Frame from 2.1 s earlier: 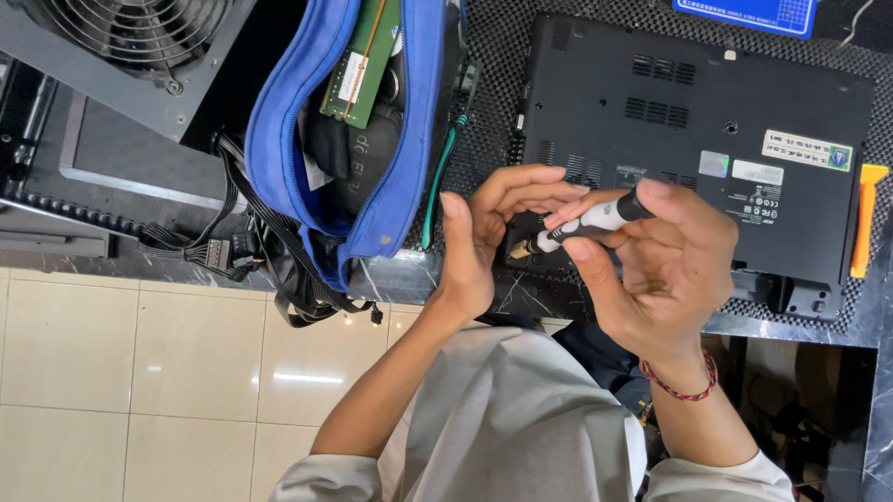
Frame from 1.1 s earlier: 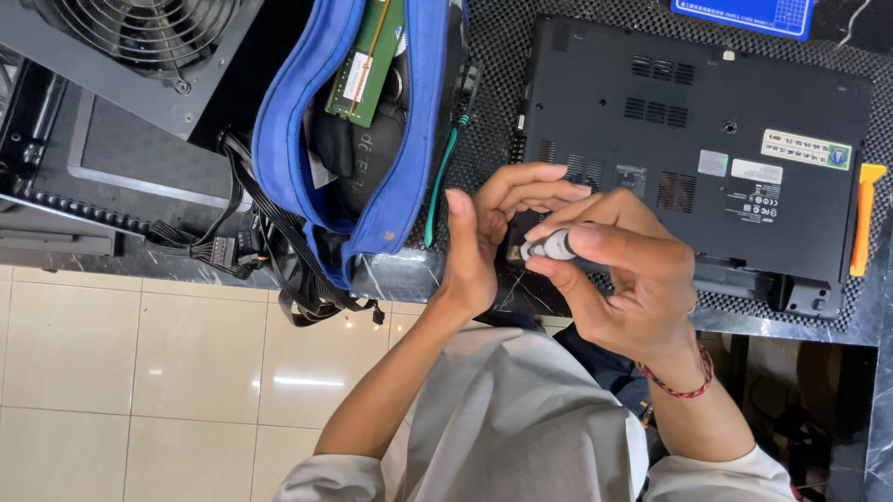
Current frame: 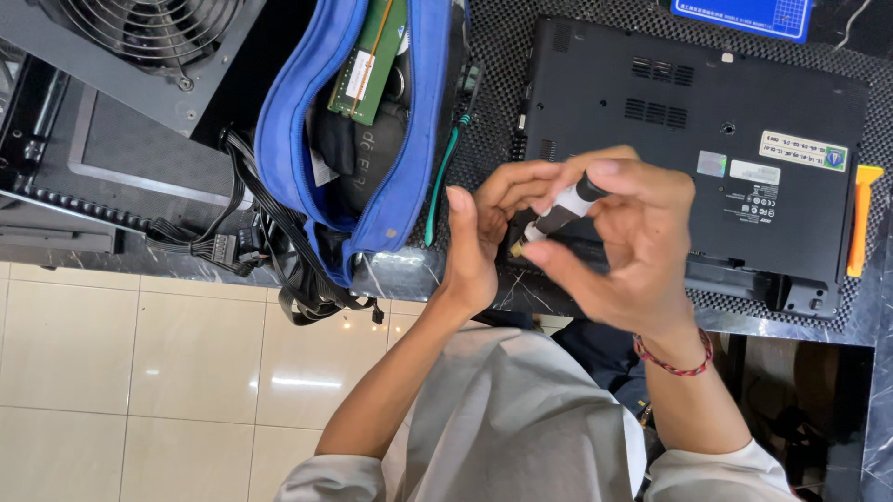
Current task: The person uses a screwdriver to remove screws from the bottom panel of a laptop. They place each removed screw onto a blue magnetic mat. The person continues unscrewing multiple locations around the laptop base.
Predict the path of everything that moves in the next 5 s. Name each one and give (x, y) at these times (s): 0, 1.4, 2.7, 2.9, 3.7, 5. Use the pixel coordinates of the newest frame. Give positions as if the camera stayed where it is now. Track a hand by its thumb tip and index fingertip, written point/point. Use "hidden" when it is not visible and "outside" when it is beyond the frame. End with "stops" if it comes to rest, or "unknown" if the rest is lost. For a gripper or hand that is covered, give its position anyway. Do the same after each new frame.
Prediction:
black and white precision screwdriver: (565, 208) (577, 200) (571, 204) (568, 205) (586, 196) (583, 201)
right hand: (540, 243)/(597, 181) (576, 219)/(635, 150) (562, 223)/(610, 155) (528, 244)/(603, 168) (584, 216)/(651, 138) (554, 229)/(628, 144)

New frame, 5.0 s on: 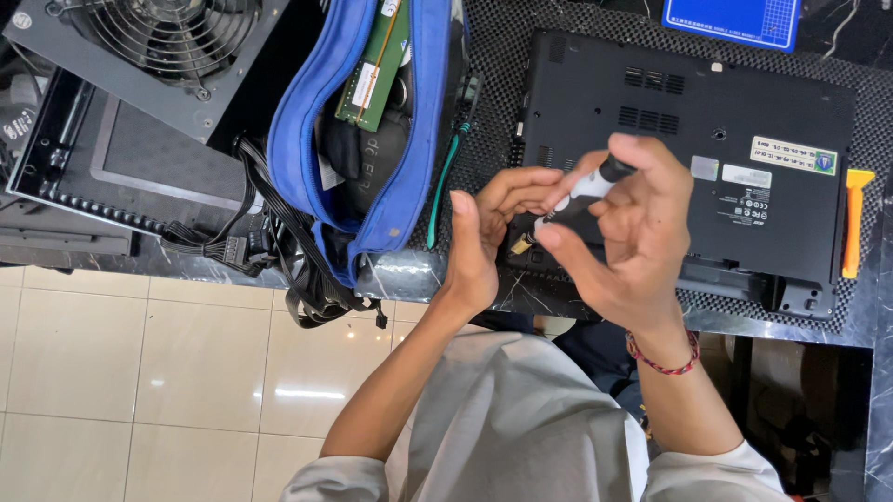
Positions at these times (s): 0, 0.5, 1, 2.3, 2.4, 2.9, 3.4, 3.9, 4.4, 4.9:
black and white precision screwdriver: (576, 199) (602, 188) (685, 168) (792, 197) (780, 197) outside outside outside stops
left hand: (453, 196)/(553, 177) (455, 195)/(554, 176) (526, 197)/(561, 178) (634, 226)/(646, 223) (668, 220)/(672, 216) outside outside (755, 13)/(789, 3) (762, 12)/outside (769, 14)/outside
right hand: (549, 227)/(616, 145) (596, 201)/(661, 129) (681, 178)/(798, 119) (824, 188)/(815, 179) (807, 180)/(777, 160) outside/(892, 28) outside outside stops

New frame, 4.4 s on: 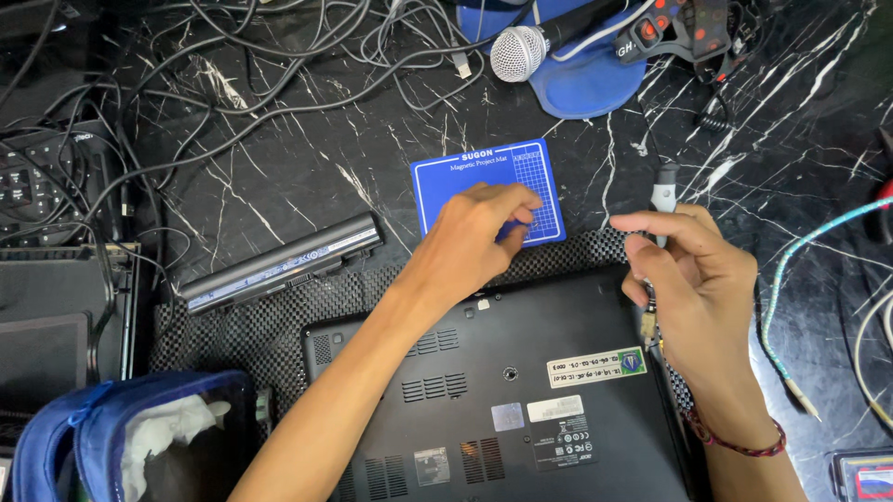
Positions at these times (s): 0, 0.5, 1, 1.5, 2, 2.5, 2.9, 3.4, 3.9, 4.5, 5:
black and white precision screwdriver: (656, 251) (657, 251) (655, 254) (656, 253) (657, 252) (574, 331) (490, 463) (434, 493) (423, 479) (415, 486) (413, 484)
left hand: (512, 232)/(537, 211) (521, 227)/(534, 215) (531, 229)/(541, 214) (529, 237)/(537, 211) (519, 252)/(529, 206) outside/(364, 388) outside outside outside outside outside
right hand: (635, 242)/(617, 224) (634, 240)/(616, 224) (633, 240)/(616, 224) (631, 241)/(614, 225) (630, 242)/(612, 224) (570, 330)/(569, 263) (472, 473)/(519, 392) (421, 497)/(449, 429) (414, 484)/(432, 414) (409, 490)/(420, 420) (408, 488)/(416, 420)

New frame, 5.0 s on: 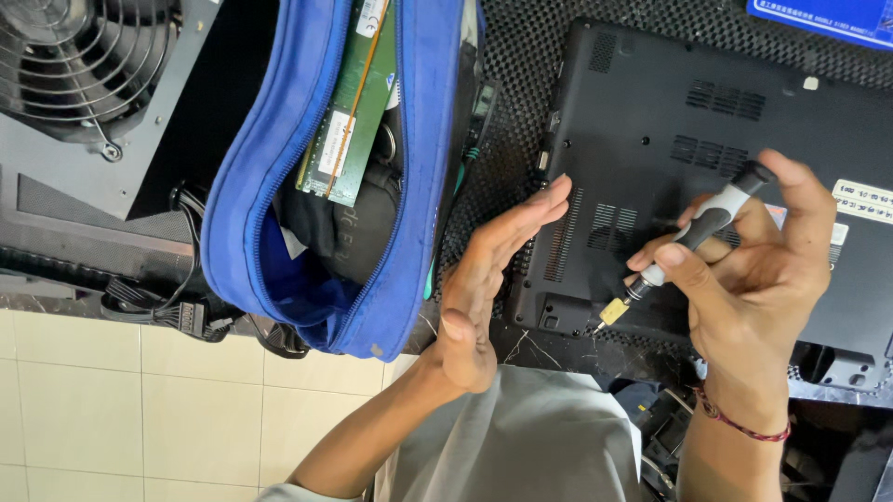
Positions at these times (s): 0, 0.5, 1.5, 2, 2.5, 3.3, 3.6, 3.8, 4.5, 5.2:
black and white precision screwdriver: (691, 237) (695, 235) outside outside outside outside outside outside outside outside
left hand: (448, 321)/(547, 209) (451, 319)/(546, 204) outside outside outside outside outside outside outside outside
right hand: (666, 244)/(771, 157) (676, 241)/(768, 155) outside outside outside outside outside outside outside outside

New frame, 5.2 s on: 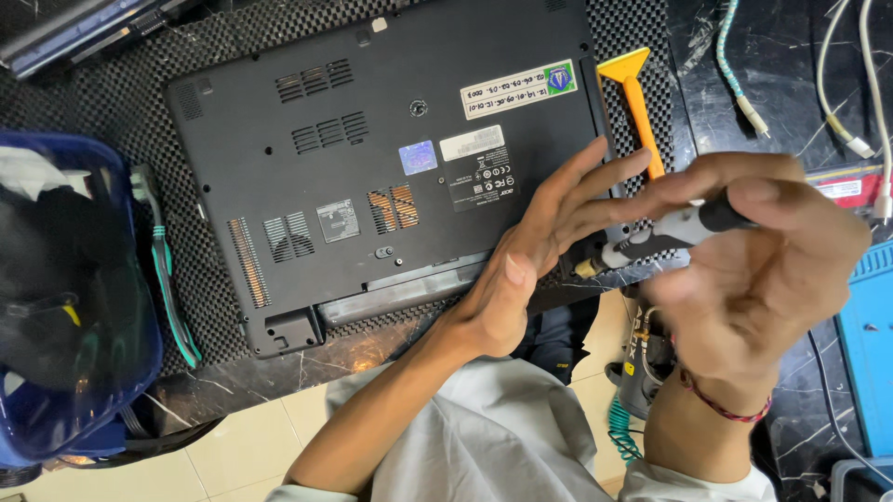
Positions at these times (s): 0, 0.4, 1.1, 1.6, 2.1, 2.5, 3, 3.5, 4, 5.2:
black and white precision screwdriver: (661, 234) (668, 219) (669, 211) (657, 230) (662, 210) (703, 217) (682, 231) (648, 304) (668, 243) (617, 214)
left hand: (510, 263)/(601, 146) (509, 262)/(604, 145) (506, 264)/(600, 147) (502, 271)/(595, 149) (494, 268)/(597, 150) (495, 272)/(596, 150) (501, 274)/(599, 151) (500, 276)/(599, 153) (503, 273)/(602, 152) (433, 298)/(421, 284)
right hand: (690, 247)/(751, 190) (628, 235)/(748, 154) (660, 218)/(749, 138) (635, 259)/(741, 164) (654, 222)/(757, 137) (719, 228)/(860, 176) (688, 240)/(797, 164) (657, 330)/(725, 316) (651, 261)/(755, 201) (659, 216)/(661, 171)

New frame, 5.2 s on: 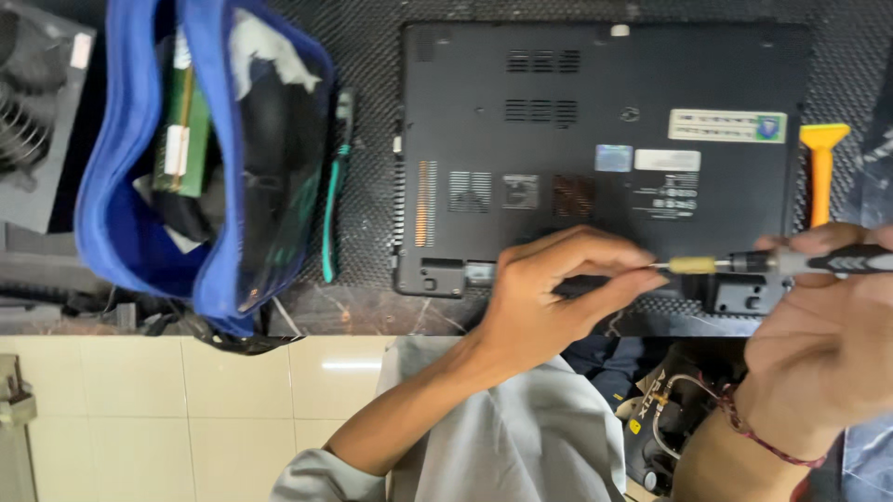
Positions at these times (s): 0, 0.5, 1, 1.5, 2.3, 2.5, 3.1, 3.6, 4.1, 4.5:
black and white precision screwdriver: (816, 261) (590, 222) (569, 200) (577, 200) (625, 180) (642, 188) (675, 203) (774, 187) outside outside
left hand: (653, 280)/(644, 264) (414, 285)/(409, 279) (363, 267)/(367, 260) (355, 260)/(362, 253) (389, 238)/(392, 236) (396, 231)/(395, 228) (402, 232)/(400, 227) (512, 211)/(499, 208) (715, 17)/outside outside
right hand: (878, 272)/(879, 234) (622, 223)/(643, 197) (595, 198)/(626, 162) (598, 199)/(644, 152) (640, 181)/(722, 115) (657, 186)/(754, 118) (686, 203)/(792, 140) (792, 175)/outside outside outside

